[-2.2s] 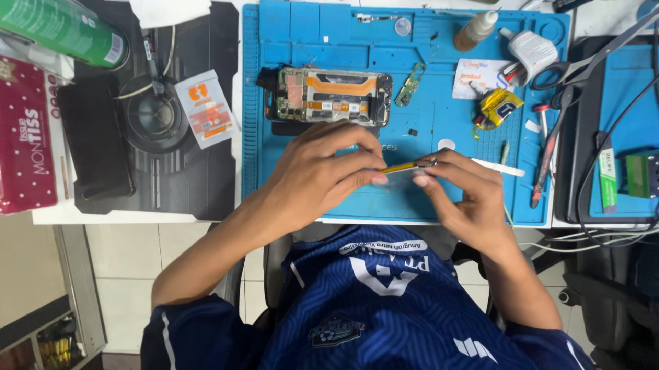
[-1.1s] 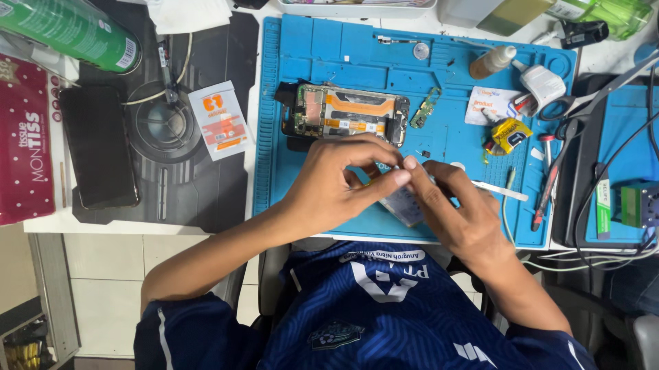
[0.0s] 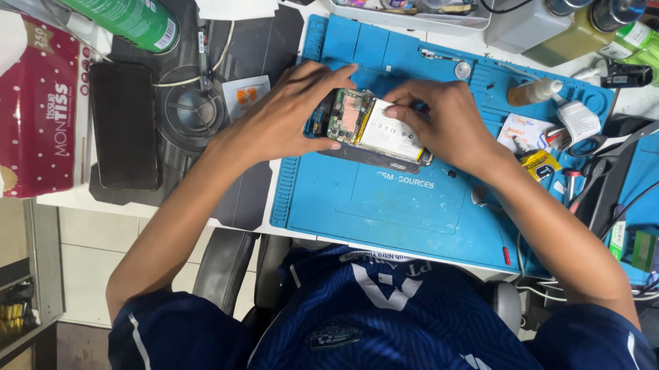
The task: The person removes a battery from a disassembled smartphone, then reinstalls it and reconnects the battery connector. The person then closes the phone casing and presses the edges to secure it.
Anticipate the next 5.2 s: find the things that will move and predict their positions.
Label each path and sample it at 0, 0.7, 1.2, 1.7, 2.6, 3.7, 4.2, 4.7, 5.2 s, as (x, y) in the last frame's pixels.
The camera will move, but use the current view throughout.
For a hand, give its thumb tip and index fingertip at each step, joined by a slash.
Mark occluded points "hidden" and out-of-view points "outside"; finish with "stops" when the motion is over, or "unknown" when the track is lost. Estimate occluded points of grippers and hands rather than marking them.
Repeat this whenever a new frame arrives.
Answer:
silver phone battery with yellow edge: (394, 131) (400, 125) (449, 170) (465, 241) (465, 262) (487, 258) outside (581, 273) (520, 245)
opened smartphone body with exposed circuit board: (378, 126) (383, 117) (434, 146) (453, 211) (451, 226) (469, 220) (478, 217) (469, 206) (470, 202)
left hand: (334, 151)/(352, 64) (339, 135)/(376, 49) (433, 192)/(393, 79) (445, 234)/(411, 131) (443, 246)/(425, 140) (460, 245)/(434, 136) (457, 241)/(432, 132) (456, 239)/(424, 133) (458, 240)/(425, 136)
right hand: (389, 113)/(389, 98) (399, 118)/(401, 98) (467, 158)/(484, 132) (494, 236)/(506, 213) (501, 273)/(523, 247) (518, 278)/(522, 260) outside (627, 288)/(605, 272) (556, 249)/(558, 243)

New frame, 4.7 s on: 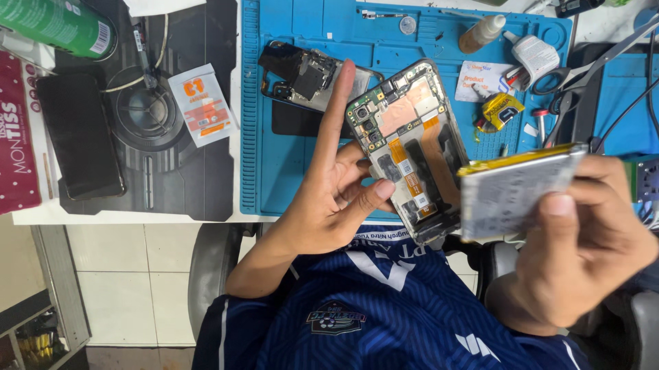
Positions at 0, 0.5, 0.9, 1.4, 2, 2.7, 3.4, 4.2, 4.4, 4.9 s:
silver phone battery with yellow edge: (517, 193) (453, 177) (428, 185) (437, 169) (423, 174) (422, 169) (418, 175) (421, 174) (417, 174) (387, 168)
opened smartphone body with exposed circuit board: (412, 151) (411, 147) (406, 143) (401, 136) (406, 140) (397, 134) (404, 146) (409, 149) (406, 148) (382, 151)
left hand: (391, 184)/(336, 80) (393, 184)/(338, 83) (386, 186)/(330, 84) (385, 173)/(324, 79) (394, 182)/(336, 81) (382, 175)/(327, 79) (379, 175)/(341, 88) (387, 169)/(360, 94) (382, 168)/(356, 89) (412, 159)/(352, 94)
right hand: (556, 197)/(542, 188) (484, 172)/(489, 167) (456, 172)/(461, 164) (453, 160)/(448, 156) (449, 161)/(448, 153) (440, 163)/(451, 148) (439, 175)/(462, 153) (445, 170)/(481, 153) (448, 171)/(464, 153) (425, 173)/(432, 167)

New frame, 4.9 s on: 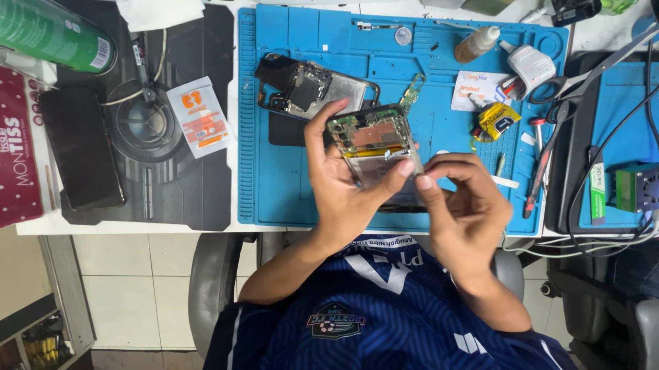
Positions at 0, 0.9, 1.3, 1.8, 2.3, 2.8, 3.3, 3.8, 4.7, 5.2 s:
silver phone battery with yellow edge: (383, 175) (399, 164) (398, 159) (379, 164) (383, 173) (388, 195) (388, 182) (386, 192) (389, 187) (392, 185)
opened smartphone body with exposed circuit board: (378, 157) (395, 142) (392, 139) (377, 141) (373, 153) (363, 175) (353, 171) (276, 182) (284, 169) (284, 169)
left hand: (407, 166)/(347, 101) (380, 153)/(374, 112) (377, 155)/(372, 115) (364, 161)/(357, 119) (374, 182)/(373, 126) (377, 229)/(373, 131) (366, 219)/(350, 123) (295, 215)/(225, 146) (369, 209)/(378, 173) (371, 209)/(378, 162)
right hand: (422, 179)/(429, 173) (442, 170)/(453, 146) (421, 162)/(443, 122) (394, 131)/(401, 119) (398, 122)/(403, 126) (407, 147)/(410, 157) (410, 152)/(434, 135) (372, 169)/(377, 159) (394, 215)/(399, 170) (400, 212)/(410, 173)

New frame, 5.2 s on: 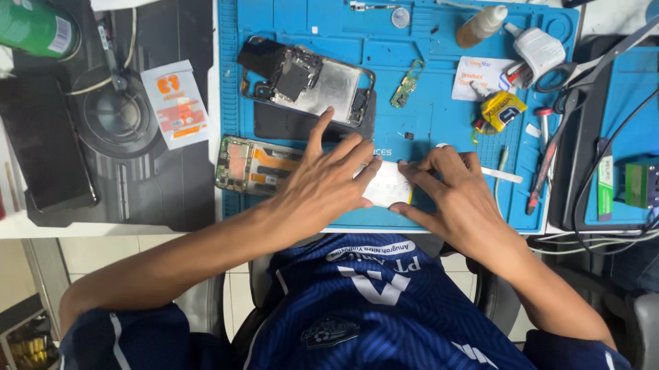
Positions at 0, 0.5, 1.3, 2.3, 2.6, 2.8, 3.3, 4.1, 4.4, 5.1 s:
silver phone battery with yellow edge: (386, 184) (383, 186) (379, 179) (374, 181) (383, 148) (351, 142) (300, 146) (355, 149) (359, 156) (360, 154)
opened smartphone body with exposed circuit board: (273, 169) (273, 169) (273, 169) (273, 169) (271, 164) (270, 168) (268, 169) (320, 148) (328, 144) (339, 136)
left hand: (365, 209)/(371, 159) (355, 205)/(358, 164) (362, 203)/(368, 163) (349, 204)/(389, 126) (253, 200)/(224, 99) (233, 202)/(217, 118) (244, 200)/(222, 112) (316, 164)/(301, 158) (312, 156)/(306, 154) (317, 149)/(313, 142)
right hand: (395, 211)/(405, 171) (404, 216)/(409, 173) (400, 215)/(394, 170) (382, 189)/(386, 153) (399, 149)/(403, 139) (366, 136)/(369, 124) (318, 145)/(321, 128) (369, 155)/(381, 144) (372, 162)/(388, 152) (372, 165)/(389, 155)

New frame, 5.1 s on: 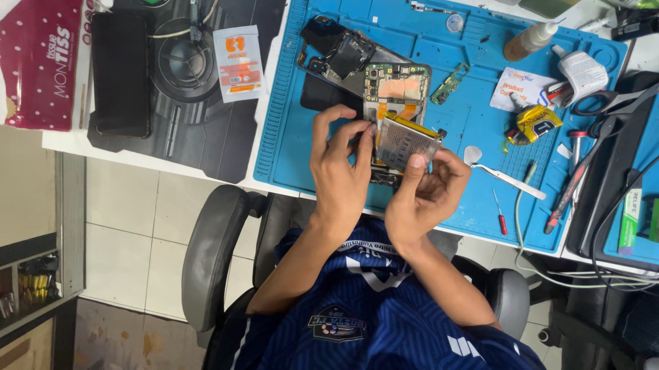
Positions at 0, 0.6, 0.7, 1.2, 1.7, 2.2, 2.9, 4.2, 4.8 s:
opened smartphone body with exposed circuit board: (394, 121) (404, 122) (404, 122) (406, 124) (405, 125) (401, 128) (409, 132) (411, 133) (414, 133)
left hand: (368, 131)/(366, 123) (370, 127)/(366, 121) (372, 132)/(368, 123) (376, 132)/(374, 128) (375, 131)/(370, 125) (369, 134)/(369, 133) (377, 140)/(380, 136) stops
right hand: (417, 158)/(436, 152) (419, 160)/(440, 153) (420, 162)/(440, 155) (417, 171)/(438, 165) (423, 166)/(442, 161) (429, 155)/(445, 149) (425, 151)/(445, 135) (424, 150)/(437, 147) (427, 147)/(442, 143)

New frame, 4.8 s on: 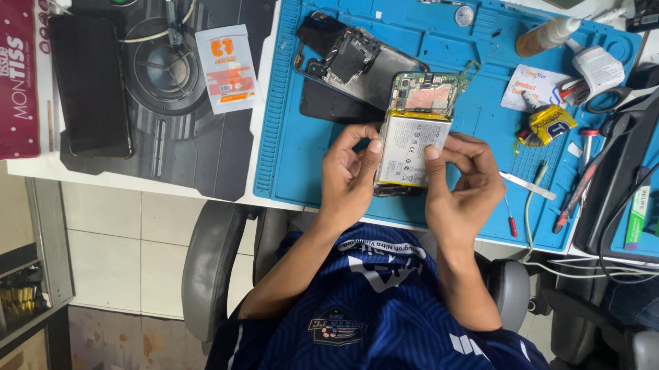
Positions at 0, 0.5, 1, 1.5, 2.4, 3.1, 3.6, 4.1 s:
silver phone battery with yellow edge: (413, 150) (408, 154) (407, 148) (404, 149) (400, 159) (405, 140) (421, 135) (408, 155)
opened smartphone body with exposed circuit board: (415, 134) (411, 133) (409, 129) (406, 131) (404, 143) (404, 121) (421, 112) (406, 131)
left hand: (379, 145)/(382, 140) (377, 146)/(379, 140) (394, 153)/(377, 115) (388, 147)/(380, 117) (411, 155)/(383, 128) (416, 145)/(389, 106) (408, 163)/(404, 147) (394, 132)/(396, 117)
right hand: (430, 149)/(444, 143) (422, 154)/(438, 152) (430, 162)/(439, 132) (433, 159)/(441, 131) (424, 171)/(436, 155) (418, 175)/(428, 155) (436, 167)/(447, 147) (421, 190)/(435, 159)

